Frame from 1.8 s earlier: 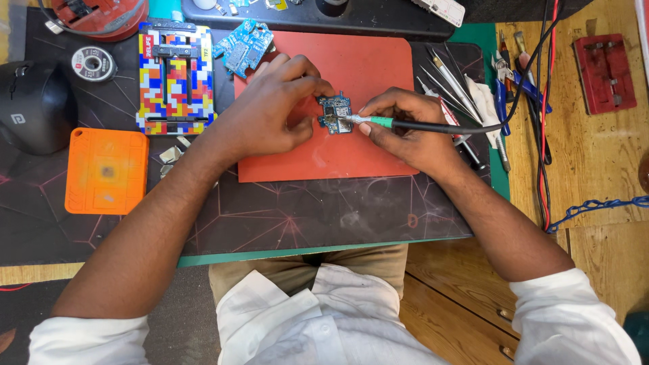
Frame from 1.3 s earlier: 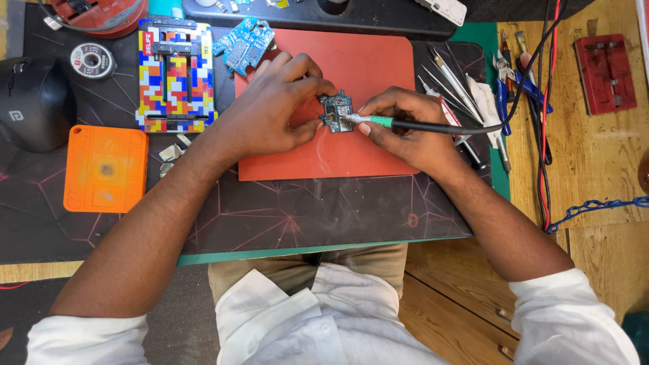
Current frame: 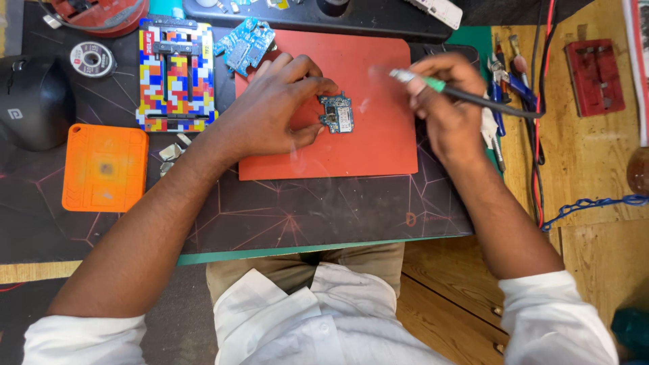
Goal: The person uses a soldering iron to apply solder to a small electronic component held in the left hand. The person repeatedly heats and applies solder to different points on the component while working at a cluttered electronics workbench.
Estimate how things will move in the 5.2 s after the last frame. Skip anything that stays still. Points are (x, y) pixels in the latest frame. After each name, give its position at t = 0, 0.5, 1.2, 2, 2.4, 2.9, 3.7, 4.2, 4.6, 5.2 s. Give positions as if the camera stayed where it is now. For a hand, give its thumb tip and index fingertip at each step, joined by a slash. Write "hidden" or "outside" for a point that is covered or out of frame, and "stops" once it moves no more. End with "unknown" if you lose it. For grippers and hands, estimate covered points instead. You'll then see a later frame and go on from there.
soldering iron with green collar: (448, 90) (430, 104) (406, 123) (400, 127) (399, 128) (399, 126) (401, 124) stops
left hand: (312, 134)/(330, 95) (316, 131)/(335, 90) (314, 129)/(339, 83) (317, 128)/(343, 80) stops

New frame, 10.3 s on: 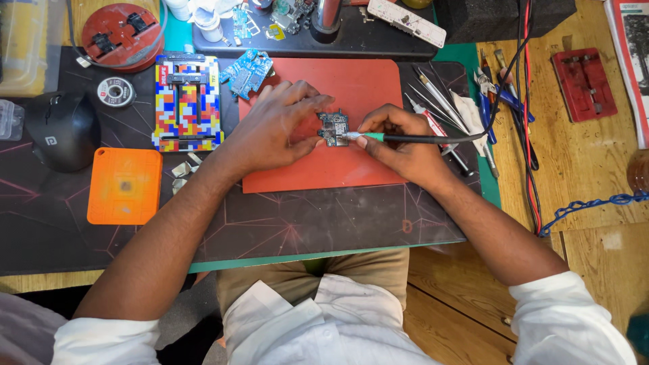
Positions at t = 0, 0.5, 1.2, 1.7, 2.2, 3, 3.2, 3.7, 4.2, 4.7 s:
soldering iron with green collar: (392, 138) (393, 137) (392, 135) (391, 134) (388, 135) (391, 134) (392, 134) (484, 68) outside outside
right hand: (361, 145)/(364, 134) (362, 142)/(367, 132) (362, 140)/(365, 129) (360, 139)/(364, 127) (358, 140)/(361, 128) (360, 139)/(364, 127) (361, 138)/(365, 127) (448, 57)/(456, 50) outside outside

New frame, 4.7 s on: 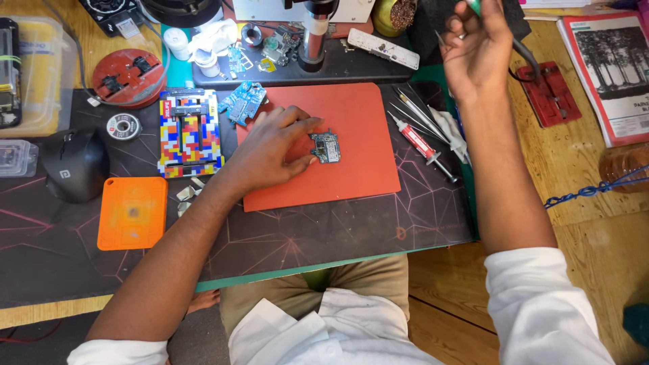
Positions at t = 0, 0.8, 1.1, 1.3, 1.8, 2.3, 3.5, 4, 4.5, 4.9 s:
soldering iron with green collar: (483, 14) (450, 37) (439, 52) (426, 64) (413, 61) (414, 54) (382, 149) (374, 155) stops
worn white rectangular bar: (383, 49) (382, 48) (378, 48) (378, 49) (377, 48) (374, 54) (360, 64) stops
right hand: (484, 0)/outside (412, 62)/(436, 11) (416, 50)/(422, 31) (406, 65)/(407, 54) (391, 65)/(395, 49) (398, 66)/(396, 47) (348, 154)/(350, 146) (343, 161)/(344, 151) stops

